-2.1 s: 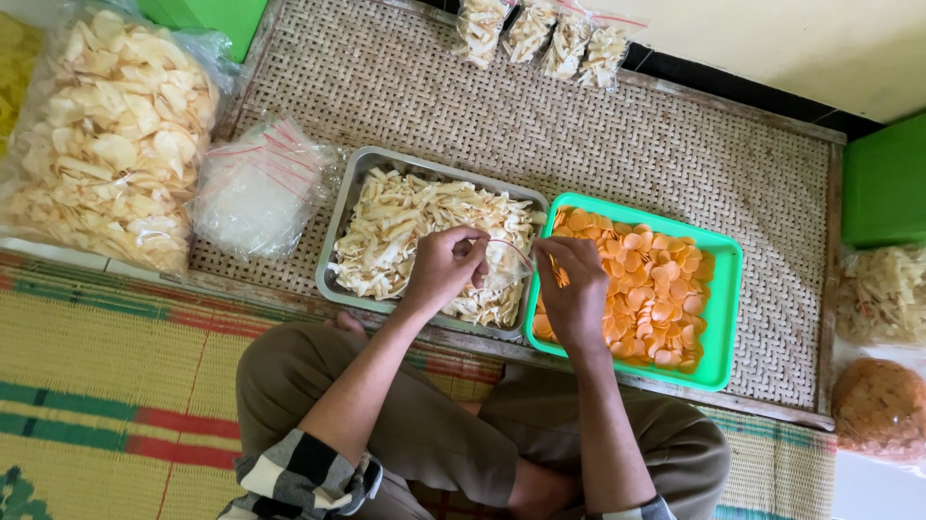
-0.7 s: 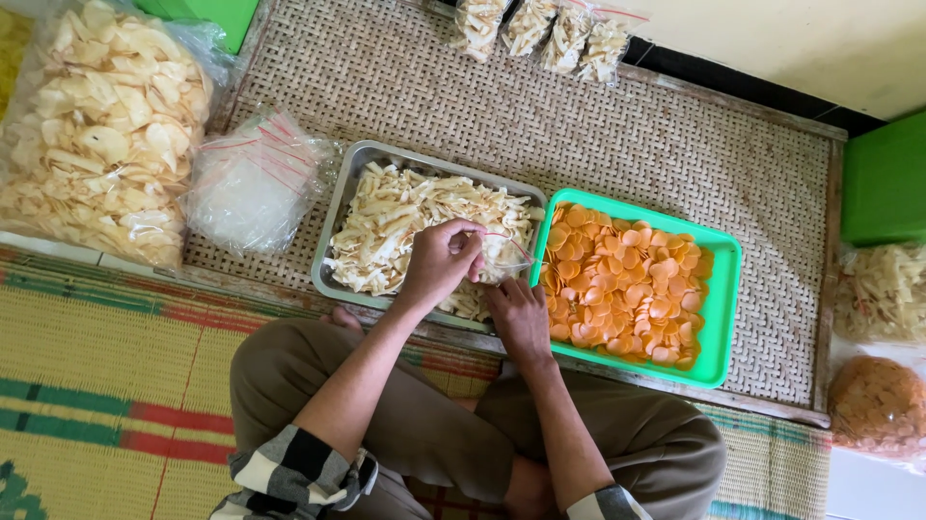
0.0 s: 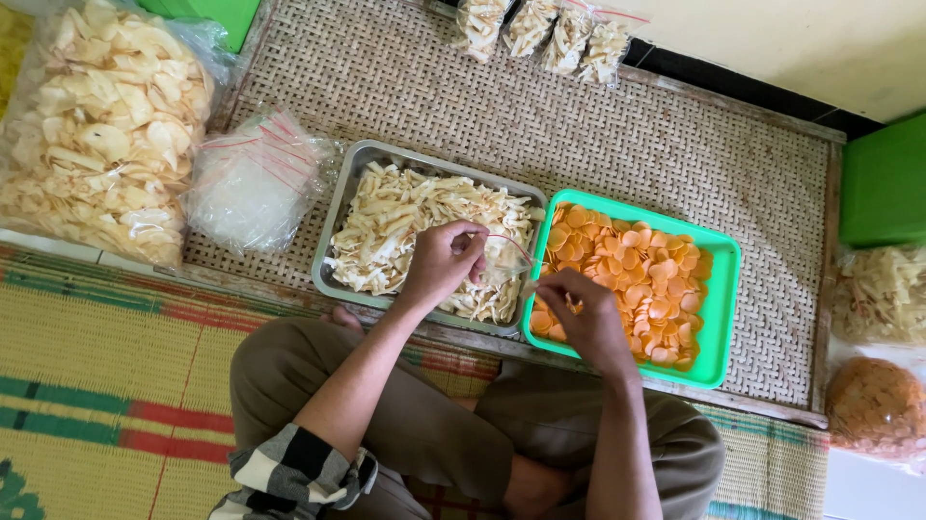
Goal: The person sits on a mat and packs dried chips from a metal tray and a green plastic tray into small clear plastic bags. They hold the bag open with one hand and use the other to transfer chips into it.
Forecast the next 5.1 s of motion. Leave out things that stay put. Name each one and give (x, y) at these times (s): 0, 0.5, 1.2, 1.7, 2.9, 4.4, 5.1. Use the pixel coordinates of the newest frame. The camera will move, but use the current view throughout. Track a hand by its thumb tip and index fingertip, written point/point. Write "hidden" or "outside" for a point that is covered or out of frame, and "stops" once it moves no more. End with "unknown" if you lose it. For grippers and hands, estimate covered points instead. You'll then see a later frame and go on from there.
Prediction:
right hand: (531, 293)/(529, 287) (515, 254)/(518, 256) (510, 306)/(503, 290) (498, 312)/(495, 308) (511, 253)/(505, 244) (509, 301)/(513, 301) (549, 284)/(544, 282)

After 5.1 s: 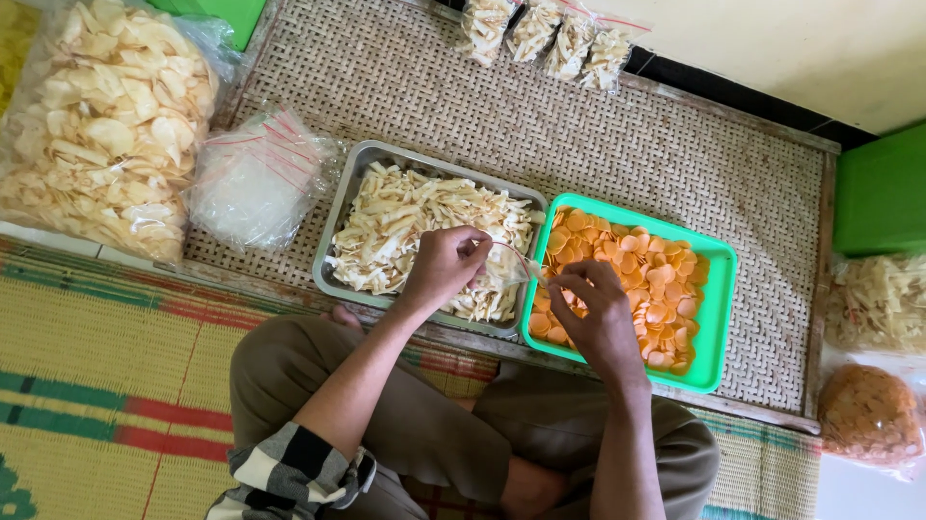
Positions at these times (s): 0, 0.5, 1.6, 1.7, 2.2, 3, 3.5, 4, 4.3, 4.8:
pale stick chip: hidden hidden hidden hidden hidden hidden hidden (547, 270) (509, 255) hidden
right hand: (552, 287)/(548, 285) (526, 273)/(528, 273) (535, 251)/(527, 247) (558, 250)/(551, 242) (516, 310)/(507, 296) (504, 310)/(503, 306) (508, 308)/(510, 306) (554, 276)/(562, 273) (510, 262)/(522, 259) (511, 260)/(520, 261)

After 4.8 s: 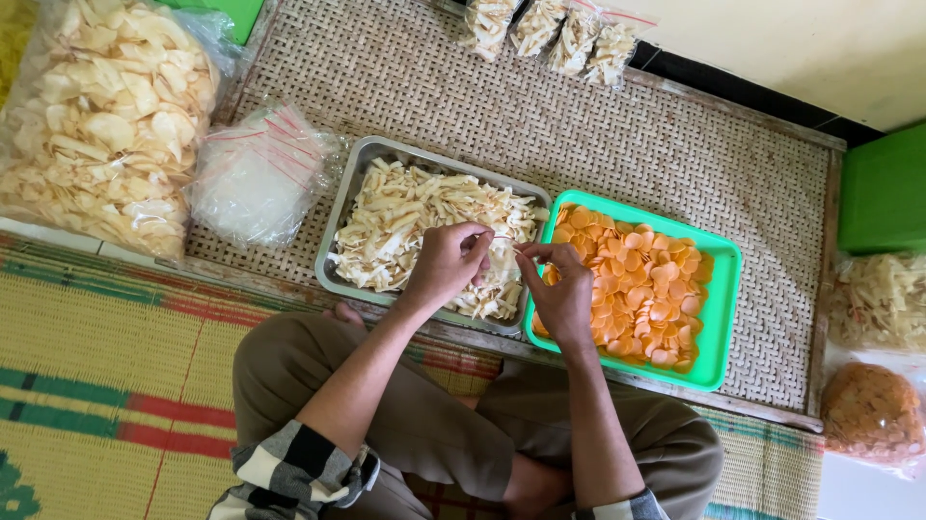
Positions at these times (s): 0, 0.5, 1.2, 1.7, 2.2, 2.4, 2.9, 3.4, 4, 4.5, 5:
right hand: (514, 257)/(523, 258) (562, 251)/(554, 246) (525, 298)/(526, 295) (526, 301)/(529, 300) (545, 258)/(549, 260) (514, 257)/(516, 257) (527, 290)/(529, 279) (498, 311)/(499, 306) (532, 287)/(537, 281) (510, 255)/(512, 253) (549, 260)/(551, 253)

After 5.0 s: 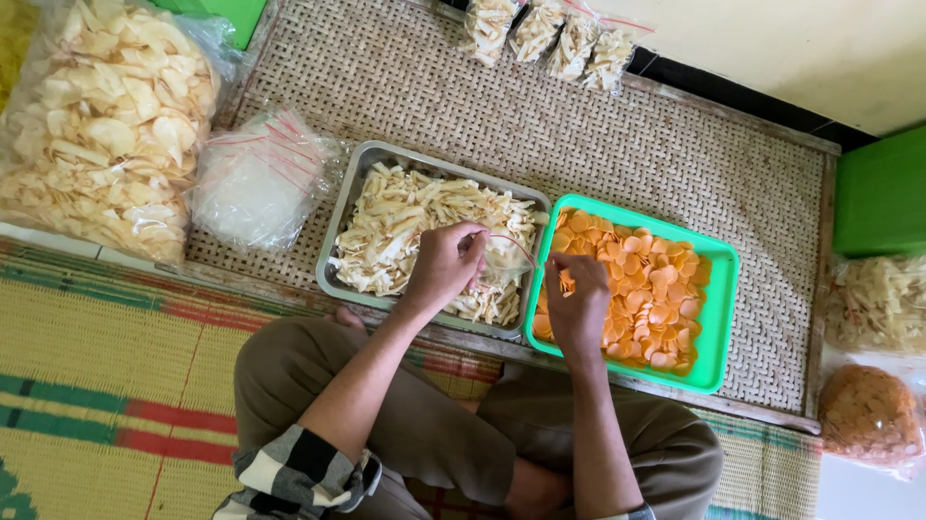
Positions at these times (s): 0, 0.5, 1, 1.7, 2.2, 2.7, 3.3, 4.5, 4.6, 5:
left hand: (482, 240)/(490, 237) (478, 238)/(482, 236) (477, 244)/(481, 230) (485, 248)/(487, 246) (476, 240)/(479, 235) (468, 232)/(471, 230) (470, 233)/(474, 232) (482, 240)/(485, 237) stops
right hand: (547, 263)/(549, 256) (519, 287)/(524, 290) (555, 281)/(553, 283) (512, 262)/(514, 264) (553, 271)/(548, 261) (518, 292)/(515, 278) (520, 285)/(523, 288) (516, 263)/(516, 259) (518, 265)/(513, 258) (540, 282)/(521, 256)

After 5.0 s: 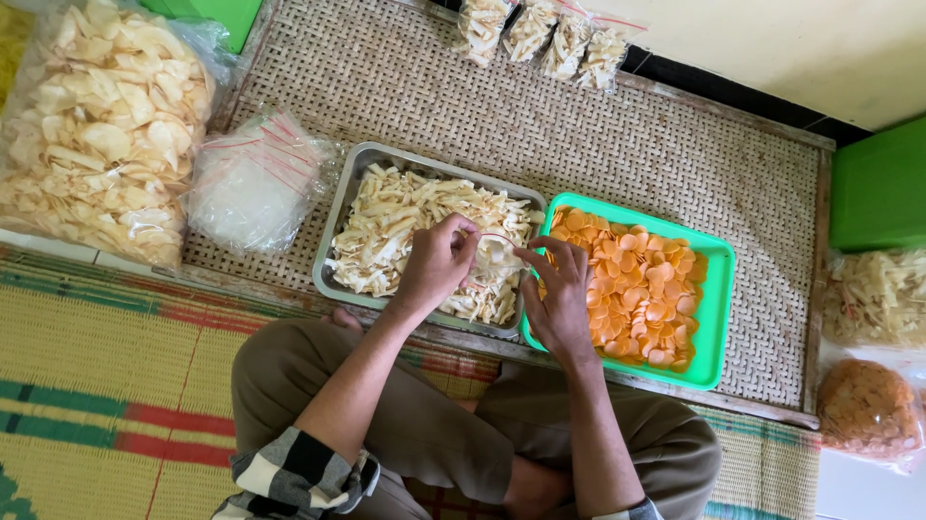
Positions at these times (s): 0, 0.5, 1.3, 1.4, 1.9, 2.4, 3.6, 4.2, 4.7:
small clear zip bag: (493, 260) (493, 261) (489, 260) (488, 262) (480, 239) (482, 239) (486, 250) stops
left hand: (475, 241)/(478, 239) (474, 239)/(476, 238) (482, 248)/(482, 247) (476, 240)/(480, 239) (451, 221)/(457, 214) (456, 221)/(463, 216) (464, 232)/(470, 227) (456, 224)/(464, 220) (457, 226)/(465, 221)
right hand: (533, 282)/(513, 256) (539, 287)/(538, 266) (505, 284)/(491, 257) (509, 282)/(494, 253) (502, 300)/(505, 285) (507, 287)/(506, 289) (535, 272)/(534, 261) (487, 296)/(495, 289) (505, 288)/(505, 290)

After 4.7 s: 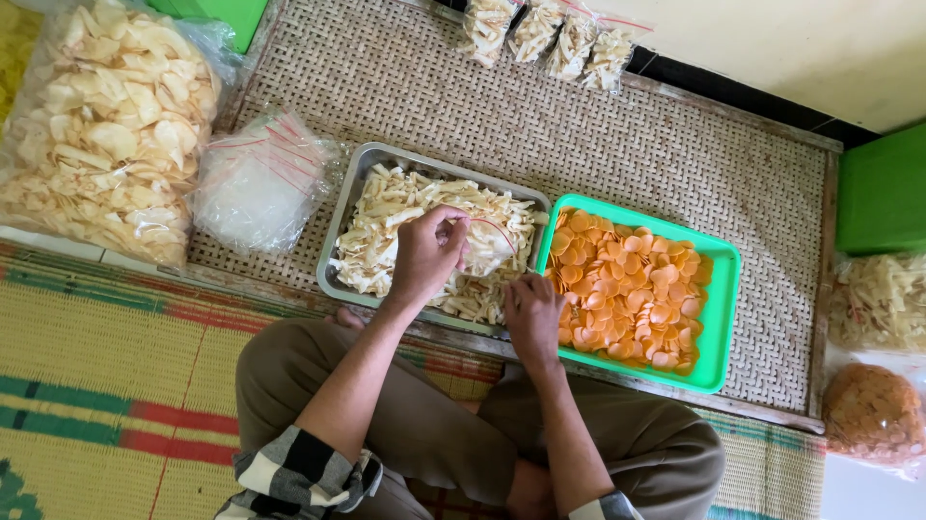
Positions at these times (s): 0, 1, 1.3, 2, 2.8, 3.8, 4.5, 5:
small clear zip bag: (488, 247) (486, 261) (491, 252) (487, 245) (489, 248) (486, 261) (487, 267) (504, 279)
left hand: (462, 226)/(470, 221) (477, 235)/(481, 231) (468, 229)/(474, 226) (463, 226)/(470, 224) (465, 227)/(472, 225) (480, 232)/(483, 232) (484, 238)/(490, 237) (500, 253)/(505, 250)
right hand: (509, 289)/(509, 291) (500, 256)/(501, 252) (537, 269)/(526, 246) (517, 306)/(513, 304) (527, 297)/(524, 289) (499, 250)/(496, 249) (489, 270)/(478, 258) (535, 283)/(500, 265)

